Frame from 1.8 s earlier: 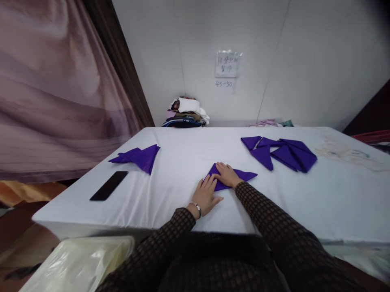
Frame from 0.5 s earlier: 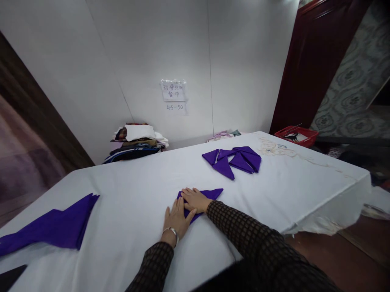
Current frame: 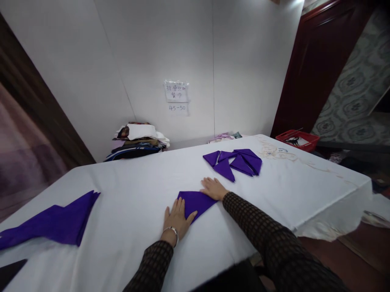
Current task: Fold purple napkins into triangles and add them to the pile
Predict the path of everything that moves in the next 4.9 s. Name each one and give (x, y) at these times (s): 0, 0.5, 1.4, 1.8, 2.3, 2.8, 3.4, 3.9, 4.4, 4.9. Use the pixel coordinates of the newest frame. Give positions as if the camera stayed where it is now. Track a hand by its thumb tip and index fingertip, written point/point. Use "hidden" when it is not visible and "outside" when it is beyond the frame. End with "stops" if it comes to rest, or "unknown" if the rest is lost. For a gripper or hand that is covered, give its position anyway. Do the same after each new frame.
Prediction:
left hand: (195, 210)/(183, 199) (198, 211)/(186, 200) (196, 211)/(187, 197) (166, 235)/(162, 222) (188, 247)/(181, 224) (179, 234)/(174, 219) (197, 219)/(187, 204) stops
right hand: (201, 190)/(201, 181) (208, 206)/(207, 194) (184, 208)/(183, 197) (184, 211)/(183, 197) (184, 211)/(184, 197) (184, 211)/(183, 196) (188, 204)/(184, 192) (214, 185)/(213, 177) (176, 212)/(175, 199) (202, 189)/(204, 179)

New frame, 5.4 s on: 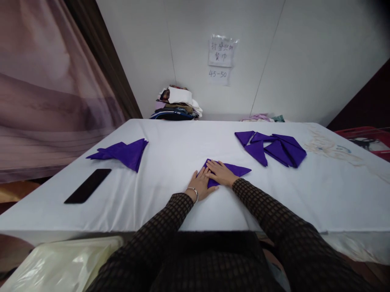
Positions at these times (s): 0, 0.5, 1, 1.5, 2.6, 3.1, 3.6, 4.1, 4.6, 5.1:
purple cloth napkin: (218, 173) (213, 176) (216, 174) (215, 174) (212, 180) (213, 184) (214, 183) (219, 190) stops
left hand: (218, 187)/(212, 170) (192, 186)/(185, 174) (205, 177)/(200, 168) (203, 176)/(201, 166) (189, 192)/(200, 189) (199, 202)/(207, 201) (197, 201)/(208, 200) (215, 185)/(217, 185) (211, 187)/(210, 187) (211, 187)/(210, 187)
right hand: (206, 175)/(205, 164) (206, 177)/(205, 165) (209, 173)/(206, 165) (208, 174)/(205, 165) (209, 180)/(203, 170) (209, 187)/(202, 176) (216, 208)/(209, 192) (221, 199)/(216, 194) (224, 192)/(221, 186) (228, 176)/(227, 178)

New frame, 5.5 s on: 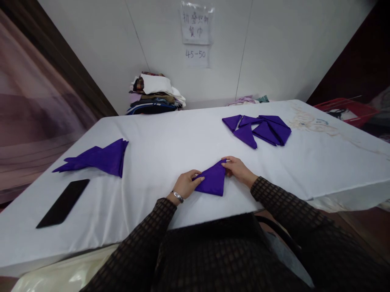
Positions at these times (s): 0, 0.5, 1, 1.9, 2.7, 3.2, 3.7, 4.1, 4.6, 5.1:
left hand: (203, 177)/(202, 175) (195, 177)/(194, 173) (192, 177)/(190, 172) (180, 181)/(180, 177) (184, 187)/(186, 188) (180, 190)/(187, 189) (196, 181)/(198, 170) (217, 190)/(213, 173) stops
right hand: (222, 164)/(221, 161) (221, 162)/(220, 154) (222, 162)/(221, 154) (224, 162)/(220, 160) (223, 162)/(220, 161) (223, 161)/(219, 161) (223, 161)/(219, 162) (224, 160)/(221, 161) (209, 169)/(204, 163) (210, 172)/(209, 162)

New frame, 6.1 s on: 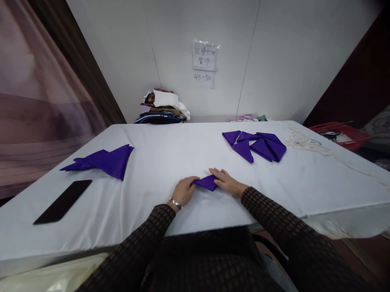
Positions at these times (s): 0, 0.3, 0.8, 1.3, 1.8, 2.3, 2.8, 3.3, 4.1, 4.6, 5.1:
left hand: (194, 184)/(200, 179) (194, 176)/(197, 173) (189, 176)/(189, 174) (180, 187)/(182, 182) (180, 185)/(181, 185) (179, 184)/(181, 184) (177, 185)/(182, 184) (177, 187)/(182, 186) (181, 180)/(185, 175) (212, 182)/(212, 171) (212, 183)/(213, 172)
right hand: (214, 182)/(209, 170) (216, 182)/(210, 175) (217, 182)/(217, 176) (217, 182)/(217, 176) (217, 182)/(217, 178) (217, 182)/(217, 177) (217, 182)/(217, 178) (217, 182)/(217, 178) (217, 182)/(216, 177) (217, 182)/(218, 174) (223, 182)/(224, 186)

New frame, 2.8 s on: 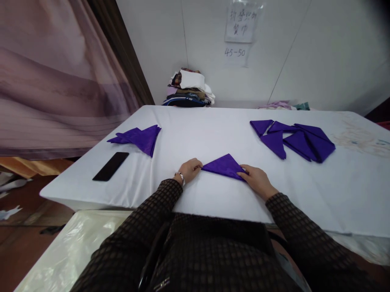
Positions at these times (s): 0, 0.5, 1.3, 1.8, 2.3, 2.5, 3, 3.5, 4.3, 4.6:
left hand: (198, 168)/(202, 168) (197, 170)/(202, 170) (202, 165)/(206, 161) (233, 172)/(234, 160) stops
right hand: (239, 172)/(238, 168) (239, 172)/(238, 168) (238, 172)/(238, 167) (239, 173)/(240, 164) (245, 174)/(246, 178) (247, 175)/(247, 179) (250, 166)/(247, 158) (253, 174)/(251, 178) (246, 175)/(246, 174) (215, 180)/(217, 161)

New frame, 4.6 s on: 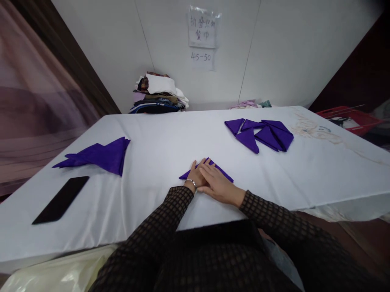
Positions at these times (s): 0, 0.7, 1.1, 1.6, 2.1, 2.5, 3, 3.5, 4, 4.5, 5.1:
left hand: (212, 177)/(216, 166) (208, 173)/(207, 162) (176, 171)/(175, 164) (210, 174)/(206, 161) (186, 168)/(184, 159) (210, 173)/(209, 161) (184, 172)/(184, 163) (191, 170)/(191, 163) (196, 178)/(193, 166) (194, 181)/(194, 169) (215, 177)/(213, 163)
right hand: (198, 189)/(197, 168) (210, 187)/(211, 168) stops

